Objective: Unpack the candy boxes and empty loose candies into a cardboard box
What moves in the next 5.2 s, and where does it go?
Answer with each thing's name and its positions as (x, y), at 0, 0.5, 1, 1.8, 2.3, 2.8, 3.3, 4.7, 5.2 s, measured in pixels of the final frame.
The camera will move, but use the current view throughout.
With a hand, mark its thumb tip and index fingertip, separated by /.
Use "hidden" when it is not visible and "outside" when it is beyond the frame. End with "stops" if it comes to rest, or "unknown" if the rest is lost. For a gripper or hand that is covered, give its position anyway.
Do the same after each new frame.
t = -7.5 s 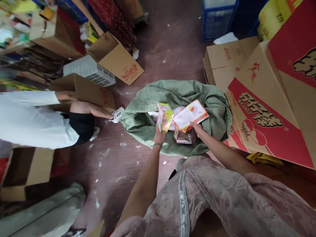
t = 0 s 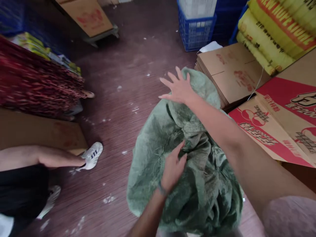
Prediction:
large green woven sack: (185, 158) (184, 156) (185, 148) (184, 151) (179, 154) (177, 142) (178, 137) (181, 129) (182, 126)
left hand: (191, 155)/(189, 143) (188, 165)/(184, 150) (185, 154)/(184, 148) (188, 156)/(187, 150) (171, 133)/(166, 122) (172, 131)/(169, 129) (177, 133)/(174, 127) (186, 114)/(179, 111) (184, 115)/(175, 112)
right hand: (163, 97)/(164, 80) (201, 141)/(201, 129) (194, 134)/(194, 128) (195, 156)/(199, 138) (198, 155)/(200, 143) (194, 146)/(194, 145) (176, 120)/(177, 116) (198, 120)/(199, 114) (195, 120)/(195, 115)

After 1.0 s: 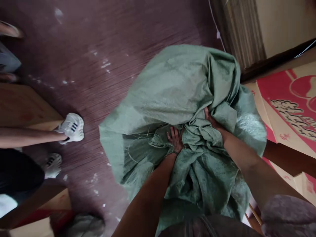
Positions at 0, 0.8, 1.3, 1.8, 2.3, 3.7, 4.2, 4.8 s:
large green woven sack: (183, 132) (181, 140) (174, 147) (170, 129) (173, 119) (176, 108) (179, 101) (184, 103)
left hand: (183, 138)/(181, 130) (186, 149)/(185, 138) (157, 121)/(147, 98) (159, 114)/(156, 108) (171, 111)/(167, 102) (187, 80)/(173, 73) (182, 80)/(166, 74) (153, 133)/(136, 131)
right hand: (197, 115)/(198, 105) (196, 150)/(206, 124) (201, 149)/(205, 132) (197, 139)/(196, 136) (169, 90)/(171, 83) (206, 91)/(208, 80) (200, 91)/(200, 82) (221, 102)/(223, 93)

